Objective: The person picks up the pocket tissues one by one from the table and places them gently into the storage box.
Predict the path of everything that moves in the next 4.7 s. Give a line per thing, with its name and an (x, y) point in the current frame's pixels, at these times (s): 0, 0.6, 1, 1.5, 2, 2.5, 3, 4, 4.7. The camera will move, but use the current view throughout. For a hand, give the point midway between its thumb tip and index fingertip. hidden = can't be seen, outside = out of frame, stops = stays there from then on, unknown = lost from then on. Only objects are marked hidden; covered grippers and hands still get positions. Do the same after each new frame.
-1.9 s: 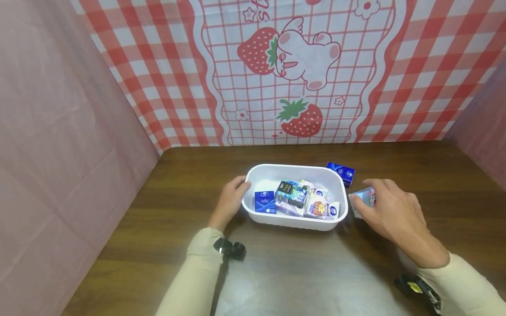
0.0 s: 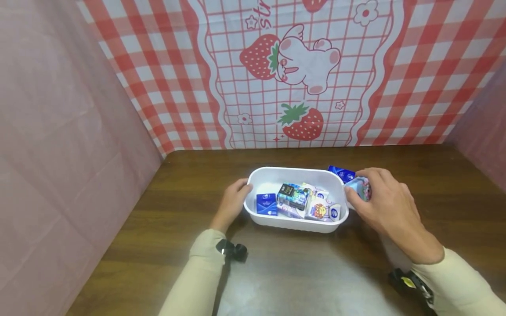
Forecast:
light blue and pink tissue pack: (359, 190) (353, 186) (348, 185) (338, 185) (325, 186) (318, 185) (307, 186) (286, 191) (286, 188)
right hand: (357, 181) (350, 178) (343, 178) (335, 179) (323, 179) (316, 179) (305, 180) (285, 188) (288, 187)

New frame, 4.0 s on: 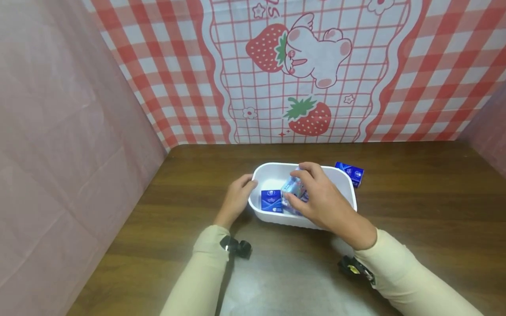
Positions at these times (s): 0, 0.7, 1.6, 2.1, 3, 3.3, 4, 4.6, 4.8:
light blue and pink tissue pack: (293, 188) (292, 185) (294, 180) (293, 181) (273, 182) stops
right hand: (291, 186) (294, 185) (296, 184) (297, 182) (296, 186) (296, 188) (302, 186) (310, 180) (311, 180)

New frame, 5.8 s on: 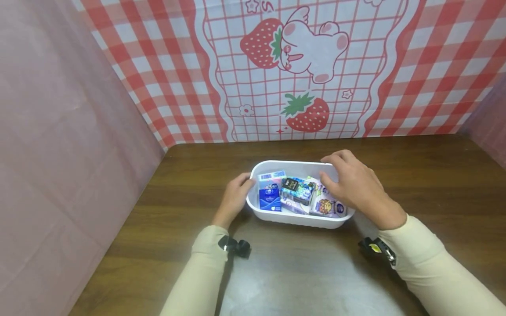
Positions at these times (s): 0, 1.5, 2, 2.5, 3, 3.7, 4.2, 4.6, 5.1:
right hand: (325, 169) (349, 163) (350, 166) (349, 171) stops

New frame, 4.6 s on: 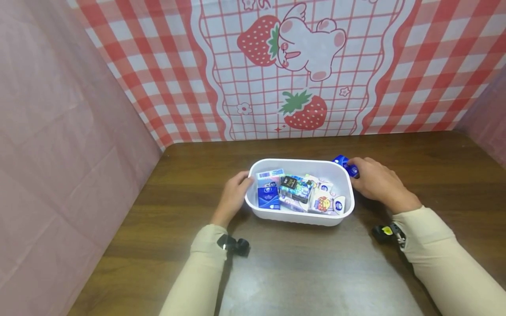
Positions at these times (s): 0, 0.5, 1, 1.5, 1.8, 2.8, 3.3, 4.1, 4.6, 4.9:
dark blue tissue pack: (346, 165) (346, 165) (346, 165) (346, 165) (345, 164) (347, 161) (348, 160) (350, 158) stops

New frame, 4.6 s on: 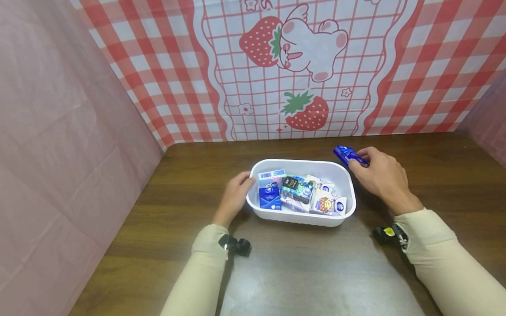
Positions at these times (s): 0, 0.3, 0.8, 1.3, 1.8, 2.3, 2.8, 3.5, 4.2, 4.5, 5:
dark blue tissue pack: (350, 157) (350, 155) (348, 153) (348, 152) (344, 152) (338, 155) (333, 159) (323, 168) (322, 172) stops
right hand: (358, 156) (359, 155) (361, 152) (361, 152) (358, 151) (354, 155) (349, 158) (338, 168) (335, 173) stops

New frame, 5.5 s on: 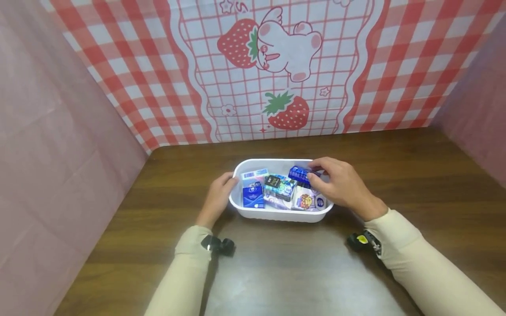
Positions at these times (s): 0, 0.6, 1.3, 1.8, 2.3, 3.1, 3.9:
right hand: (312, 172) (315, 171) (316, 170) (317, 169) (318, 169) (321, 167) (334, 162)

